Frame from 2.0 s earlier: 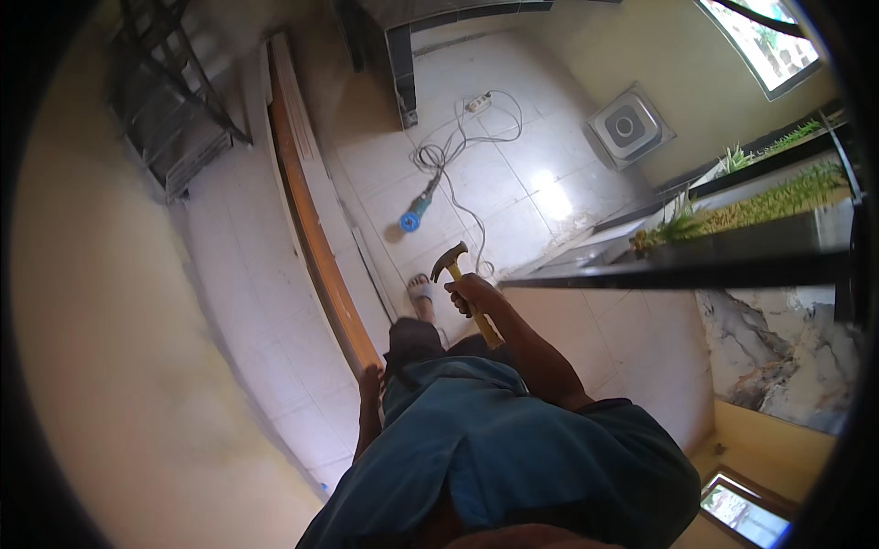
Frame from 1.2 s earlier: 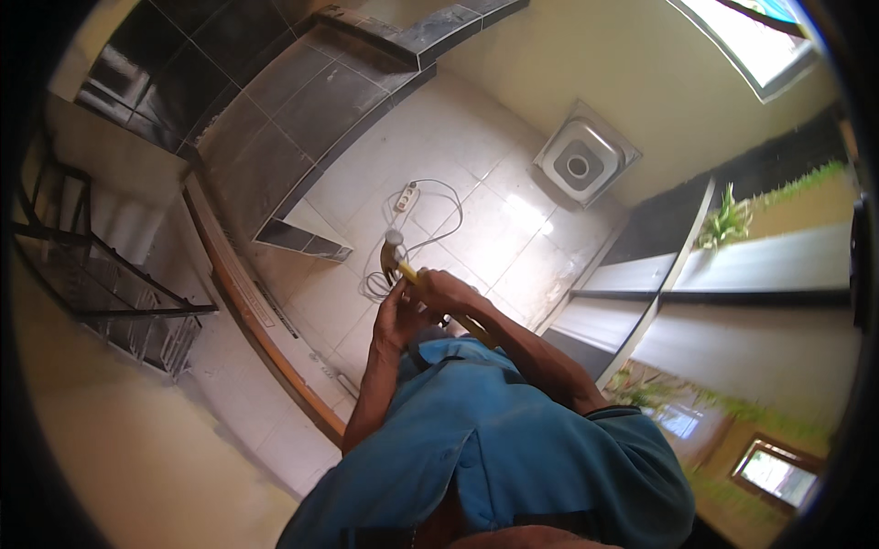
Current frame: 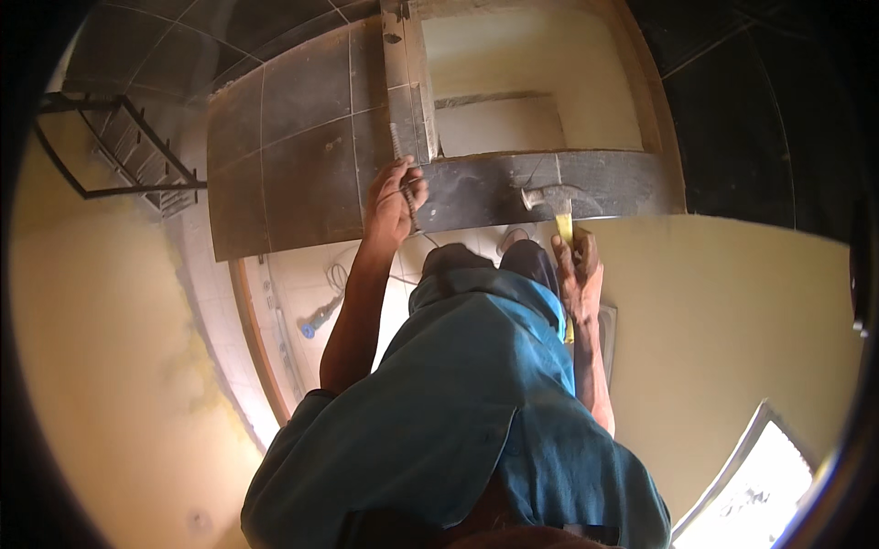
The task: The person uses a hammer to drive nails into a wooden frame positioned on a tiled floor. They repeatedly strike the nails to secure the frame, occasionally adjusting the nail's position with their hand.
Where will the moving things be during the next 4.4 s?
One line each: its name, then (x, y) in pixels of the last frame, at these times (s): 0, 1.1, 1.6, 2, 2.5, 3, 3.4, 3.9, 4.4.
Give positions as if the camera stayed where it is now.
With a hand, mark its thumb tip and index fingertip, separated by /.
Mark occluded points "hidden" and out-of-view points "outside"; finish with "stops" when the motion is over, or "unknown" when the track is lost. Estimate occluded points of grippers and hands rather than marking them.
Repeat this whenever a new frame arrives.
claw hammer with yellow handle: (566, 243) (572, 138) (559, 148) (558, 148) (559, 154) (555, 153) (532, 141) (548, 127) (559, 122)
long nail-like metal chisel: (404, 178) (471, 109) (470, 109) (471, 113) (400, 124) (336, 141) (294, 155) (459, 82) (462, 71)
shorter narrow brown strip: hidden (422, 112) (422, 112) (422, 112) (413, 102) (343, 125) (316, 145) (304, 140) (304, 140)
left hand: (401, 162)/(410, 161) (460, 103)/(464, 107) (461, 103)/(465, 107) (462, 107)/(464, 109) (426, 119)/(400, 117) (355, 123)/(347, 134) (308, 138)/(299, 143) (449, 67)/(454, 78) (449, 61)/(450, 71)
right hand: (560, 241)/(569, 236) (568, 120)/(563, 119) (553, 126)/(548, 125) (552, 128)/(548, 127) (557, 138)/(552, 134) (547, 132)/(542, 135) (522, 118)/(516, 125) (542, 107)/(536, 112) (557, 99)/(546, 104)

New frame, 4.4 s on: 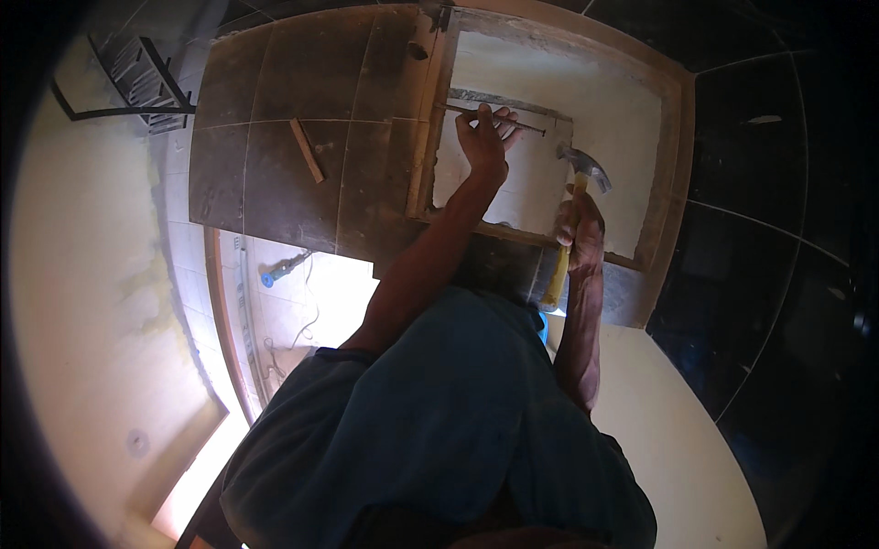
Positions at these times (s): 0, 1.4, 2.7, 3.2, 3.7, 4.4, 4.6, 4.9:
claw hammer with yellow handle: (574, 214) (559, 210) (566, 217) (570, 219) (565, 218) (568, 184) (563, 179) (560, 169)
long nail-like metal chisel: (496, 118) (474, 128) (453, 101) (435, 130) (468, 95) (511, 53) (503, 47) (502, 46)
longer narrow brown strip: (442, 71) (442, 71) (466, 58) (365, 101) (287, 150) stops
left hand: (485, 104)/(483, 112) (474, 115)/(471, 114) (419, 78)/(436, 78) (394, 90)/(402, 95) (306, 164)/(315, 160) (501, 39)/(506, 44) (495, 34)/(501, 40) (493, 33)/(497, 38)
right hand: (583, 191)/(570, 188) (564, 190)/(553, 187) (569, 199)/(562, 194) (580, 212)/(569, 202) (570, 202)/(563, 198) (571, 162)/(566, 162) (563, 160)/(558, 158) (566, 149)/(559, 148)

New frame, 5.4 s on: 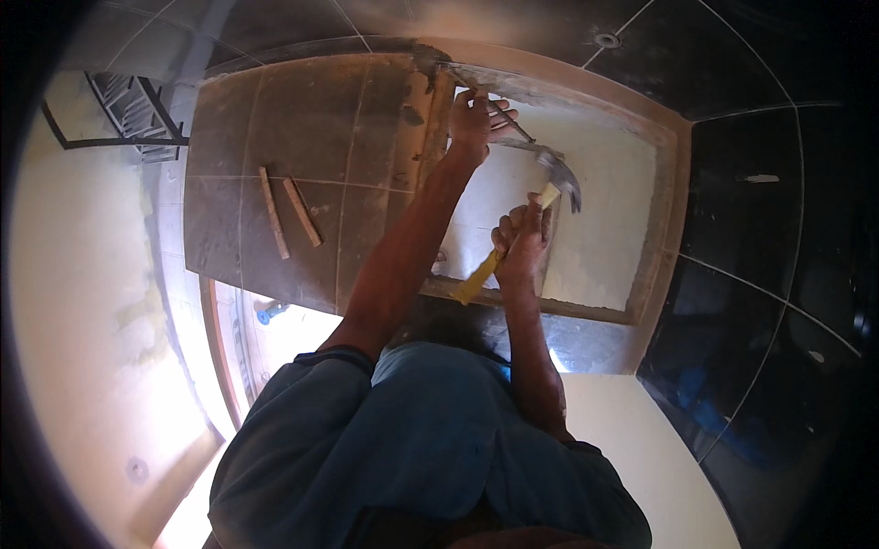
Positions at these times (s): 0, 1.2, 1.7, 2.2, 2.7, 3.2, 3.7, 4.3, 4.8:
claw hammer with yellow handle: (526, 222) (540, 290) (541, 332) (549, 343) (569, 311) (566, 296) (569, 296) (565, 295) (560, 299)
long nail-like metal chisel: (492, 103) (470, 221) (459, 251) (474, 236) (472, 230) (480, 206) (477, 210) (478, 210) (487, 241)
left hand: (484, 90)/(485, 93) (464, 204)/(475, 211) (456, 239)/(463, 244) (468, 227)/(471, 229) (462, 220)/(469, 221) (468, 199)/(475, 200) (468, 203)/(469, 201) (469, 203)/(471, 203) (486, 230)/(489, 229)
right hand: (537, 196)/(529, 206) (539, 268)/(536, 274) (542, 314)/(541, 315) (555, 324)/(549, 326) (570, 292)/(560, 290) (571, 274)/(556, 269) (573, 277)/(557, 273) (574, 275)/(560, 269) (567, 279)/(554, 274)

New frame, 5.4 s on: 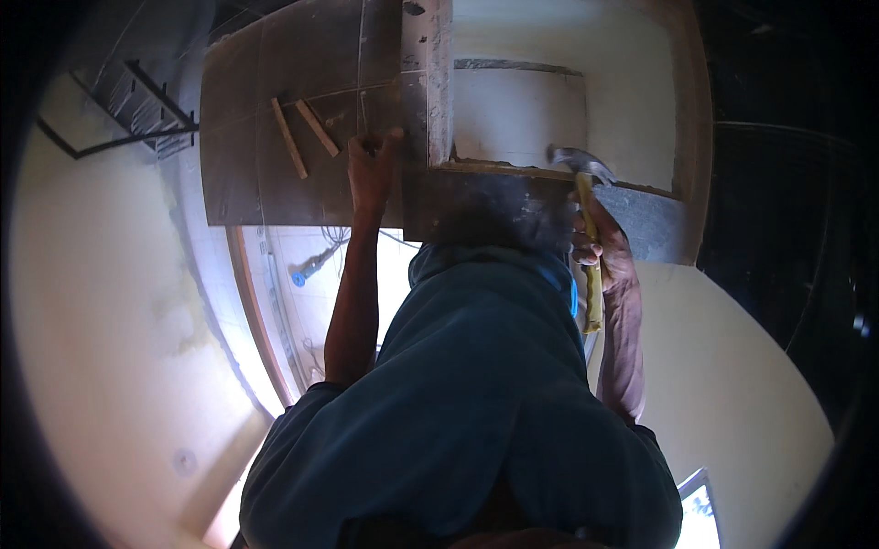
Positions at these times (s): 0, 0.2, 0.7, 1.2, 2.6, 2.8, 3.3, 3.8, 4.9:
claw hammer with yellow handle: (589, 224) (557, 217) (531, 159) (524, 157) (545, 164) (519, 172) (543, 170) (587, 213) (594, 215)
long nail-like metal chisel: (365, 137) (381, 98) (400, 63) (400, 63) (401, 63) (401, 62) (402, 64) (388, 69) (420, 102)
left hand: (397, 130)/(378, 137) (402, 91)/(392, 100) (428, 51)/(397, 65) (426, 53)/(399, 71) (426, 54)/(391, 65) (424, 52)/(393, 66) (426, 51)/(396, 66) (429, 83)/(388, 75) (436, 116)/(432, 107)
right hand: (597, 202)/(581, 195) (560, 193)/(545, 187) (529, 133)/(514, 138) (521, 129)/(514, 137) (540, 142)/(533, 143) (510, 143)/(506, 151) (544, 146)/(529, 145) (579, 200)/(577, 211) (583, 200)/(585, 212)

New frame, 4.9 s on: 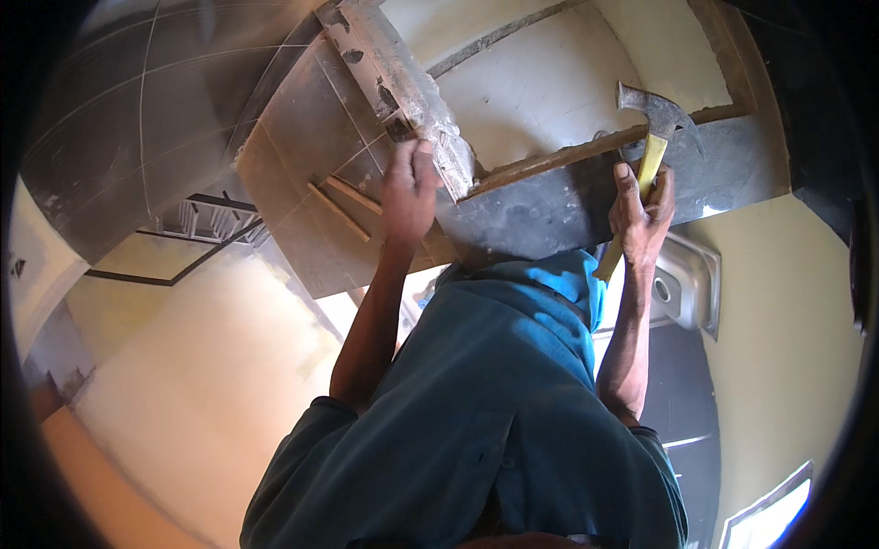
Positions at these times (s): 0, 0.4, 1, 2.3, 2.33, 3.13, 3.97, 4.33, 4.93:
claw hammer with yellow handle: (644, 174) (653, 172) (647, 178) (602, 126) (601, 123) (678, 174) (659, 166) (652, 174) (652, 176)
long nail-like metal chisel: (409, 141) (540, 169) (469, 136) (537, 161) (537, 158) (529, 140) (529, 138) (527, 139) (517, 126)
left hand: (429, 148)/(427, 137) (530, 183)/(545, 186) (468, 111)/(473, 94) (577, 164)/(566, 144) (576, 163)/(565, 144) (572, 131)/(554, 131) (576, 131)/(552, 130) (575, 130)/(552, 130) (561, 118)/(538, 121)
right hand: (622, 165)/(634, 173) (630, 162)/(642, 169) (629, 161)/(640, 173) (576, 135)/(587, 129) (575, 131)/(585, 126) (676, 159)/(659, 156) (656, 149)/(643, 154) (647, 157)/(636, 166) (651, 155)/(638, 162)

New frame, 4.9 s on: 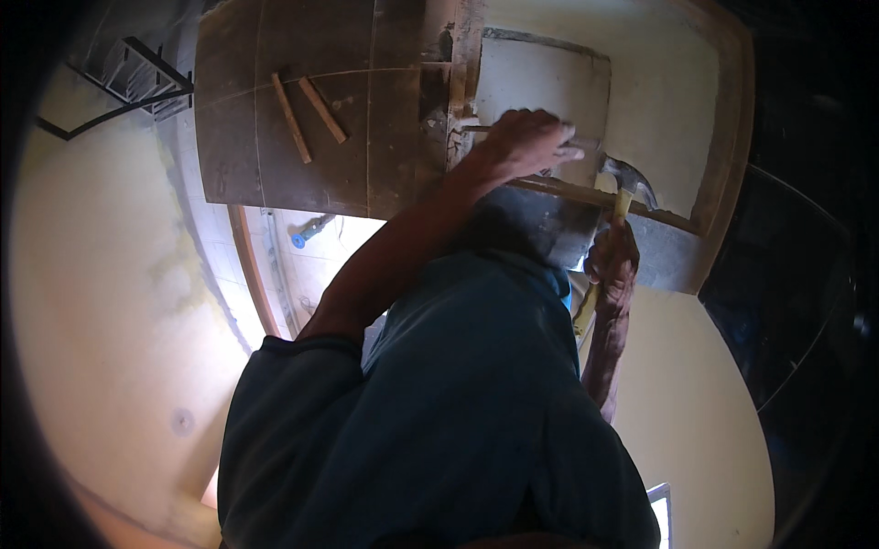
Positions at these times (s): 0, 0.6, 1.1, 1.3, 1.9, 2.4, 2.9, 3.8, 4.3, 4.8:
claw hammer with yellow handle: (614, 233) (606, 234) (617, 239) (618, 238) (630, 246) (614, 252) (596, 254) (596, 250) (606, 233) (611, 229)
long nail-like metal chisel: (526, 135) (438, 132) (526, 169) (521, 180) (520, 165) (520, 167) (520, 169) (520, 163) (522, 153) (519, 152)
left hand: (569, 153)/(544, 141) (454, 159)/(454, 130) (580, 191)/(552, 180) (564, 203)/(552, 185) (556, 182)/(537, 172) (556, 184)/(537, 176) (558, 185)/(544, 174) (556, 180)/(543, 167) (557, 165)/(546, 155) (557, 167)/(548, 156)
right hand: (624, 221)/(605, 217) (611, 219)/(595, 221) (625, 225)/(609, 220) (625, 226)/(610, 223) (634, 237)/(616, 231) (616, 246)/(597, 240) (607, 239)/(587, 237) (604, 241)/(584, 238) (620, 222)/(603, 218) (619, 216)/(598, 215)

